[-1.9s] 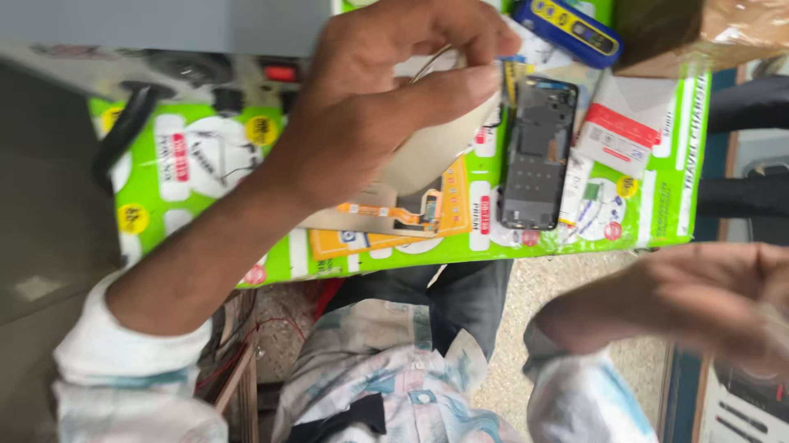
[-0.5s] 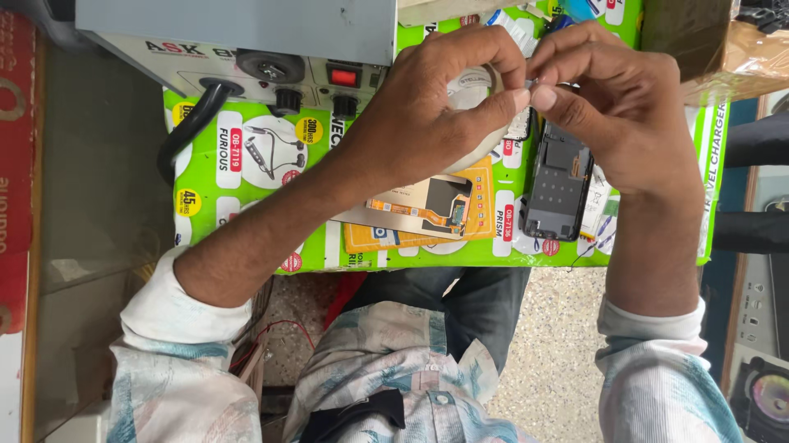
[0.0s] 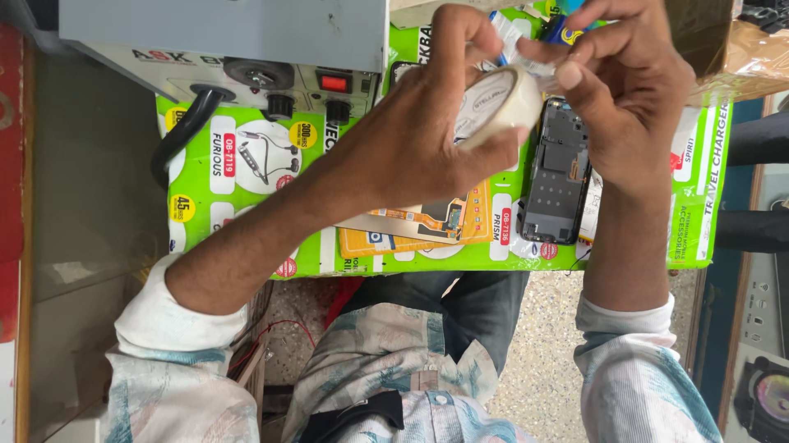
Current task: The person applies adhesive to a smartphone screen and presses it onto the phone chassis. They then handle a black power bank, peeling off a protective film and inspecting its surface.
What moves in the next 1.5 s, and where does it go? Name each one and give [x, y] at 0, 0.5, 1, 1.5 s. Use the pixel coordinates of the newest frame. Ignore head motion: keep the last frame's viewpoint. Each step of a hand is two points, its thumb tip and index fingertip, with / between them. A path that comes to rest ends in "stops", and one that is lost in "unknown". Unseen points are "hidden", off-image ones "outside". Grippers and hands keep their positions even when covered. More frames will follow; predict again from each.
roll of clear adhesive tape: [493, 111] [488, 99] [489, 104] [478, 98]
strip of clear tape: [546, 74] [584, 97] stops
left hand: [512, 137]/[490, 59] [520, 130]/[449, 124] [512, 116]/[484, 97] [517, 110]/[524, 72]
right hand: [557, 66]/[568, 68] [634, 74]/[646, 77] [630, 83]/[647, 83] [626, 79]/[640, 85]

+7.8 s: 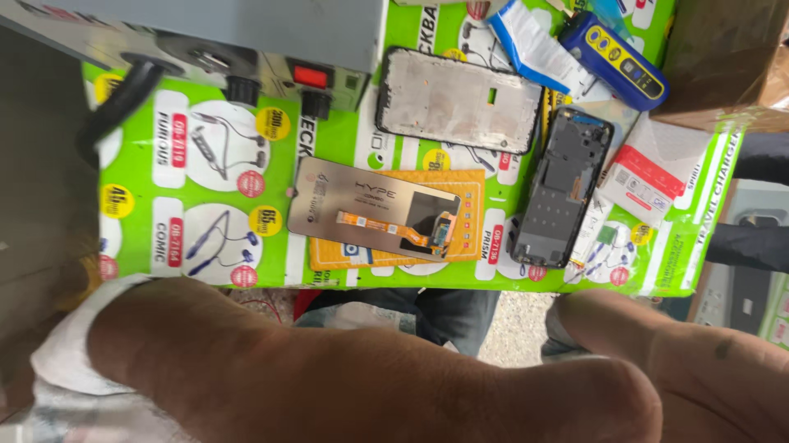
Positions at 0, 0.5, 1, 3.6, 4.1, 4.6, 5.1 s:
left hand: outside outside outside [494, 41]/[463, 73] [527, 47]/[494, 53] [528, 39]/[498, 70] [490, 52]/[446, 65]

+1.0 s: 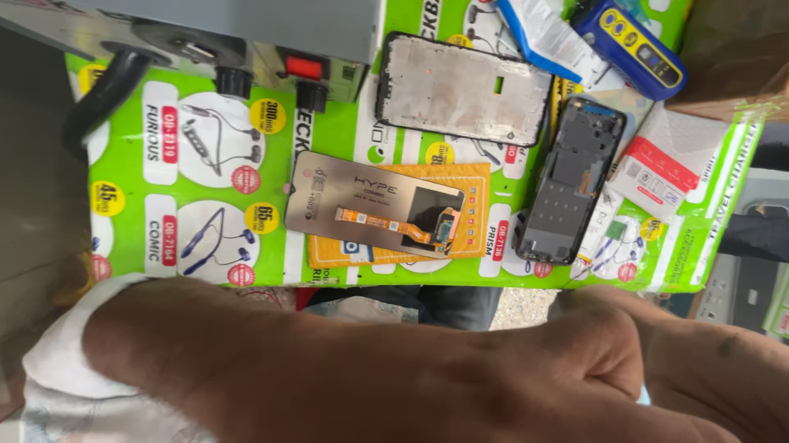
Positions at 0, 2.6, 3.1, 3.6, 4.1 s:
left hand: outside [501, 25]/[467, 60] [536, 32]/[501, 39] [538, 22]/[505, 57] [497, 37]/[450, 52]
right hand: outside [695, 67]/[672, 46] [655, 39]/[665, 51] [676, 15]/[679, 29] [653, 14]/[666, 22]

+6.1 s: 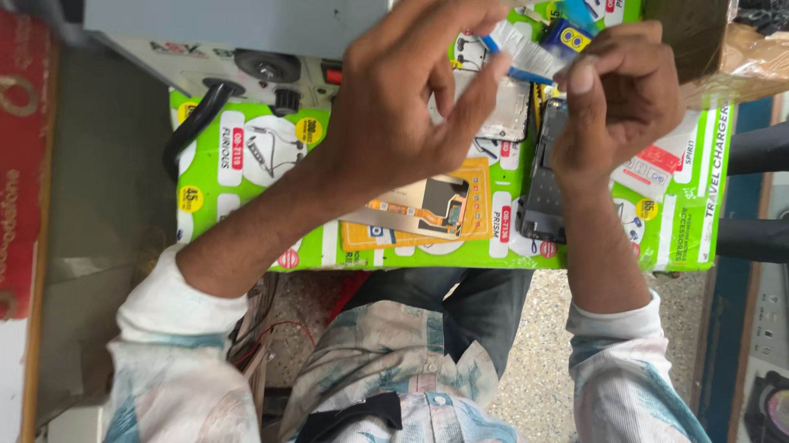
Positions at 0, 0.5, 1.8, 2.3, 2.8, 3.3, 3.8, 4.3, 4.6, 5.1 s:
strip of clear tape: [549, 68] [542, 107] hidden hidden hidden [571, 143] [563, 133] [559, 128] [554, 135] [565, 172]
left hand: [499, 70]/[500, 15] [502, 108]/[490, 101] [484, 359]/[494, 348] [497, 341]/[470, 355] [488, 345]/[483, 355] [526, 143]/[520, 137] [514, 141]/[510, 132] [510, 138]/[506, 120] [506, 140]/[495, 127] [498, 118]/[489, 121]
right hand: [585, 67]/[599, 63] [570, 105]/[588, 104] unknown

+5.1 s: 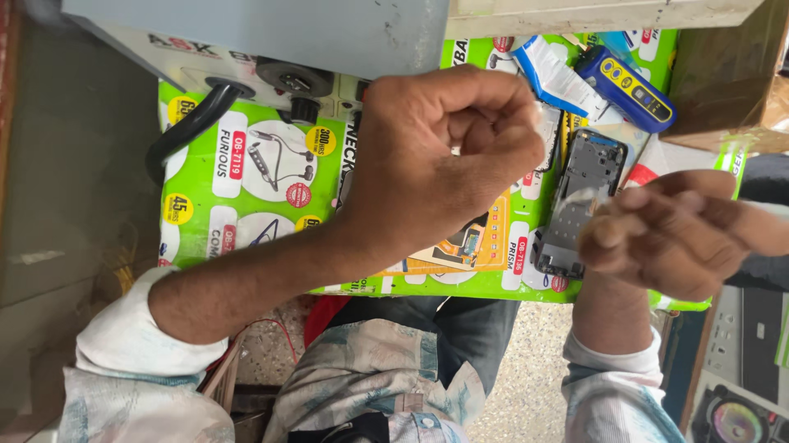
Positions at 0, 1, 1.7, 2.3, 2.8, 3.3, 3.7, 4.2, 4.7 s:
strip of clear tape: [582, 203] [582, 152] [585, 134] [587, 147] hidden hidden hidden [631, 86] [614, 71]
left hand: [536, 152]/[526, 154] [546, 159]/[534, 50] [551, 162]/[514, 47] [548, 161]/[543, 54] [460, 401]/[493, 414] [484, 424]/[472, 416] [594, 358]/[564, 348] [405, 66]/[394, 62] [381, 70]/[368, 48]
right hand: [612, 200]/[624, 203] [630, 149]/[637, 148] [622, 149]/[619, 144] [642, 153]/[639, 151] [732, 367]/[731, 356] [747, 379]/[745, 370] [741, 371]/[739, 365] [668, 109]/[662, 119] [648, 87]/[638, 99]

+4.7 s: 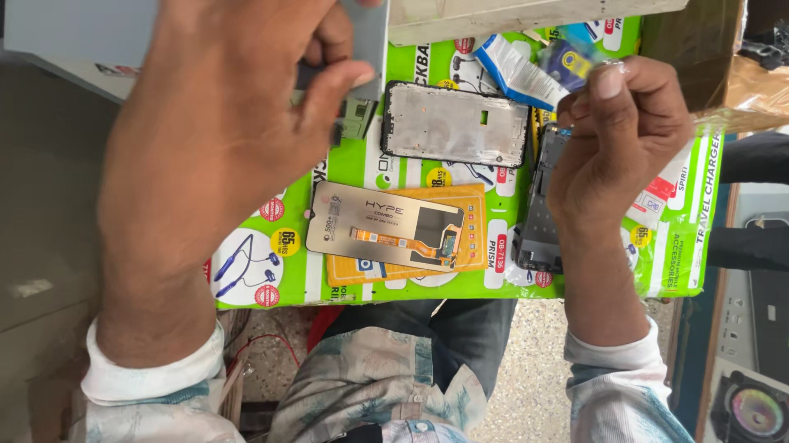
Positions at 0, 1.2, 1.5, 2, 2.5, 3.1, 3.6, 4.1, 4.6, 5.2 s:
strip of clear tape: [579, 64] [554, 60] [545, 69] [538, 78] [510, 114] [535, 91] [506, 111] [521, 103] [526, 103] [466, 133]
left hand: [338, 81]/[318, 60] [375, 49]/[360, 36] [361, 68]/[381, 32] [400, 38]/[377, 46] [470, 119]/[399, 53] [451, 172]/[461, 188] [462, 135]/[488, 169] [482, 166]/[507, 177] [488, 183]/[504, 167] [465, 146]/[427, 81]
right hand: [614, 77]/[606, 90] [579, 73]/[580, 87] [568, 79]/[571, 89] [572, 85]/[569, 94] [567, 161]/[530, 119] [556, 114]/[534, 113] [564, 130]/[519, 127] [531, 121]/[519, 127] [546, 118]/[528, 126] [472, 172]/[476, 161]

